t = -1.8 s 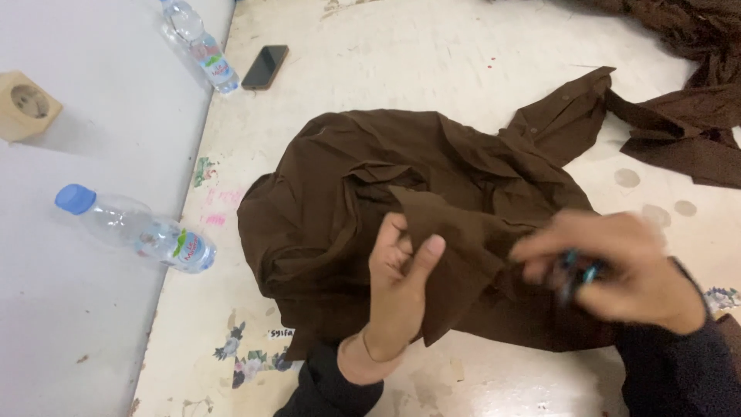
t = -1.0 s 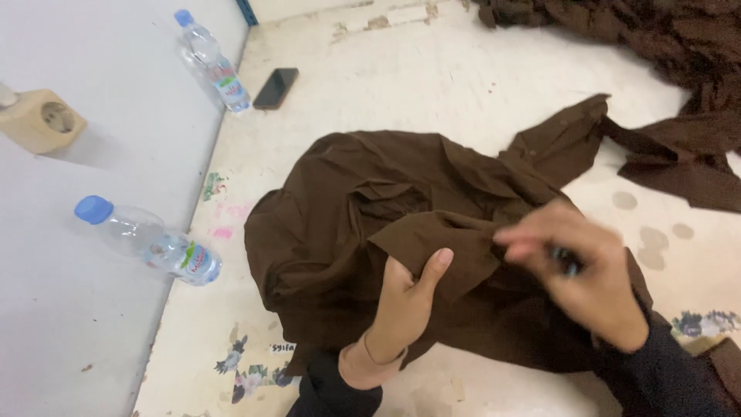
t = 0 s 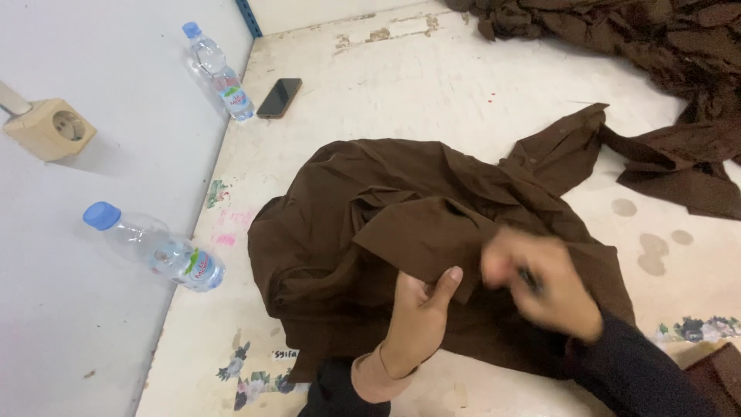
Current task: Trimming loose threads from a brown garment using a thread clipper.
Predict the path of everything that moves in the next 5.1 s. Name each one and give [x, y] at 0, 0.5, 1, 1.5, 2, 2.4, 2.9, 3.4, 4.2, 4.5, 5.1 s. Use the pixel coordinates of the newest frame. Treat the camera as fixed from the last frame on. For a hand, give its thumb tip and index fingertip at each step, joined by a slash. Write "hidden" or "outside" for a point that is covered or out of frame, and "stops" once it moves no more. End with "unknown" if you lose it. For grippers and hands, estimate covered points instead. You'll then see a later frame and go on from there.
teal thread clipper: [529, 278] [523, 292] [579, 250] [555, 253] [534, 263] [571, 296] [576, 263] [502, 265] [531, 271] [563, 280] [541, 255]
left hand: [456, 268]/[443, 241] [457, 271]/[416, 216] [442, 265]/[356, 214] [458, 265]/[454, 245] [474, 280]/[469, 259] [462, 283]/[454, 270] [475, 299]/[460, 268] [462, 294]/[445, 260] [485, 280]/[475, 267] [477, 285]/[467, 269] [469, 294]/[456, 281]
right hand: [522, 249]/[500, 251] [483, 260]/[477, 256] [527, 247]/[521, 239] [525, 238]/[510, 235] [518, 244]/[506, 250] [504, 273]/[503, 260] [518, 252]/[530, 241] [489, 274]/[492, 260] [522, 256]/[505, 265] [504, 270]/[504, 253] [519, 270]/[530, 237]

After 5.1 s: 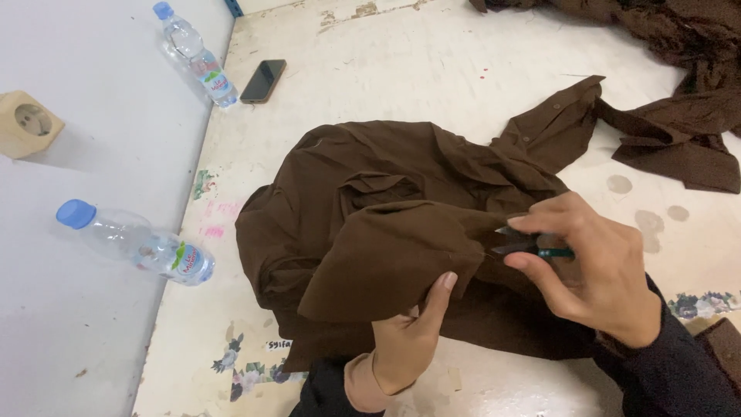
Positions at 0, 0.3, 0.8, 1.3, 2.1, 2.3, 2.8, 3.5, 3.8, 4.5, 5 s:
teal thread clipper: [530, 246] [509, 260] [500, 261] [592, 277] [587, 247] [559, 291] [507, 316] [596, 237] [516, 283] [541, 273] [530, 216]
left hand: [458, 287]/[445, 274] [448, 294]/[449, 281] [449, 295]/[451, 281] [463, 286]/[453, 279] [466, 295]/[463, 281] [467, 287]/[463, 274] [449, 305]/[462, 284] [460, 281]/[440, 270] [454, 275]/[435, 269] [460, 280]/[445, 277] [404, 240]/[371, 216]
right hand: [508, 262]/[520, 228] [495, 270]/[496, 245] [495, 265]/[500, 254] [530, 267]/[531, 280] [534, 223]/[529, 217] [493, 265]/[491, 249] [484, 273]/[482, 264] [546, 207]/[532, 207] [500, 287]/[502, 262] [510, 266]/[503, 255] [522, 227]/[488, 194]

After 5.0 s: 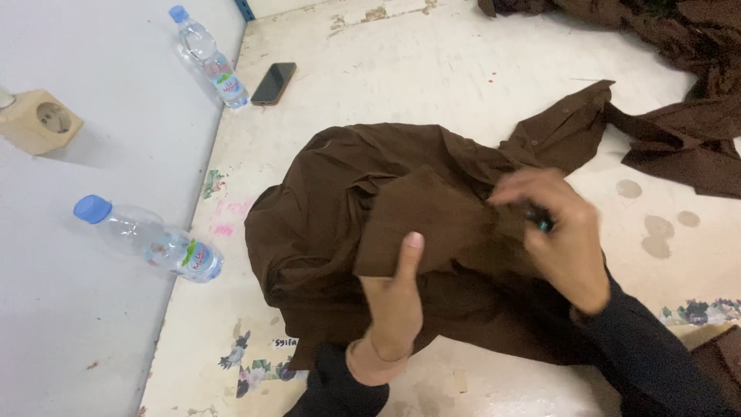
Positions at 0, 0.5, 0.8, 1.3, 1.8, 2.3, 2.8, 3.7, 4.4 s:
teal thread clipper: [538, 217] [550, 249] [593, 258] [503, 256] [540, 263] [579, 283] [581, 190] [593, 266] [558, 278]
left hand: [412, 239]/[380, 215] [452, 268]/[461, 247] [448, 273]/[442, 248] [450, 283]/[447, 262] [473, 297]/[489, 280] [468, 295]/[464, 305] [439, 296]/[444, 267] [461, 283]/[468, 270] [469, 281]/[467, 263]
right hand: [530, 228]/[496, 194] [519, 236]/[503, 256] [564, 283]/[539, 253] [488, 258]/[485, 252] [488, 283]/[506, 236] [527, 274]/[522, 292] [541, 177]/[535, 150] [554, 234]/[544, 267] [490, 261]/[493, 241]

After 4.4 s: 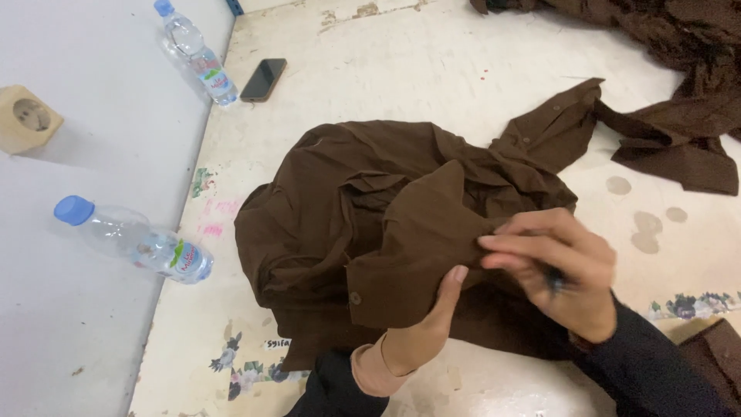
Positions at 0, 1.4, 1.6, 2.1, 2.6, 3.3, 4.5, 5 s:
teal thread clipper: [553, 278] [561, 241] [544, 275] [508, 260] [505, 258] [496, 289] [520, 242] [547, 222]
left hand: [463, 281]/[461, 262] [437, 261]/[450, 252] [471, 273]/[494, 265] [468, 273]/[485, 250] [471, 273]/[487, 246] [463, 267]/[462, 284] [444, 257]/[452, 225] [458, 255]/[457, 260]
right hand: [485, 261]/[487, 241] [503, 225]/[498, 202] [494, 269]/[488, 263] [481, 269]/[477, 242] [478, 264]/[480, 251] [471, 263]/[453, 250] [479, 274]/[500, 224] [502, 212]/[513, 239]

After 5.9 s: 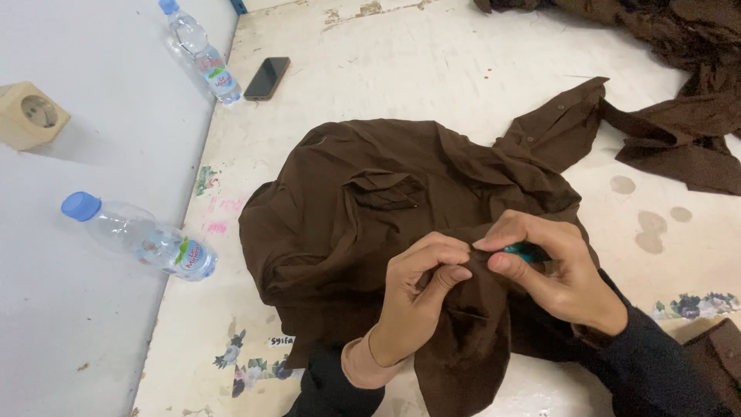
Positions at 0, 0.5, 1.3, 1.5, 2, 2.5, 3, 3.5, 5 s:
teal thread clipper: [513, 251] [512, 232] [568, 204] [568, 206] [537, 234] [533, 269] [550, 250] [545, 234] [504, 242]
left hand: [468, 266]/[472, 270] [447, 231]/[437, 231] [415, 244]/[409, 196] [407, 239]/[398, 186] [424, 229]/[404, 204] [466, 263]/[466, 249] [461, 259]/[455, 236] [464, 261]/[461, 253] [456, 271]/[444, 243]
right hand: [490, 261]/[478, 249] [474, 237]/[470, 225] [554, 181]/[555, 158] [558, 174]/[554, 138] [506, 212]/[499, 175] [479, 237]/[485, 223] [499, 223]/[494, 222] [518, 204]/[513, 204] [496, 254]/[509, 232]

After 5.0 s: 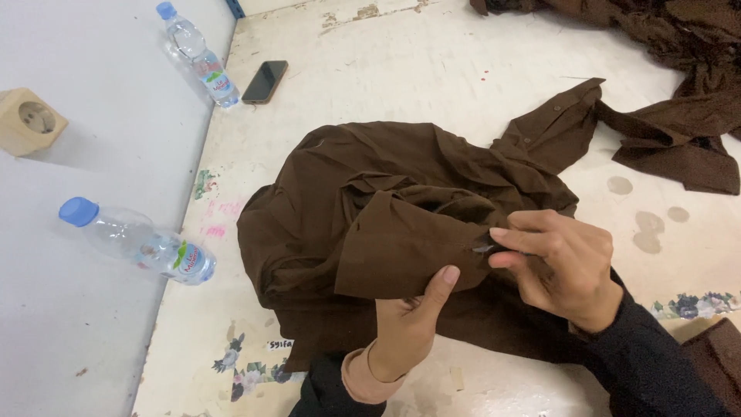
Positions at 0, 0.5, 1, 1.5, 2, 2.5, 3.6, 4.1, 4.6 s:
teal thread clipper: [500, 244] [506, 244] [637, 237] [613, 215] [529, 229] [501, 222] [505, 243] [524, 244] [523, 264]
left hand: [453, 273]/[440, 245] [463, 277]/[458, 257] [466, 272]/[464, 262] [427, 263]/[416, 235] [435, 262]/[439, 256] [411, 241]/[408, 238] [388, 211]/[378, 200] [468, 269]/[469, 234] [466, 264]/[463, 259]
right hand: [492, 256]/[505, 234] [485, 256]/[496, 236] [614, 225]/[581, 253] [567, 189]/[550, 201] [477, 227]/[476, 251] [476, 237]/[462, 213] [476, 249]/[466, 248] [485, 250]/[489, 257] [476, 264]/[480, 265]

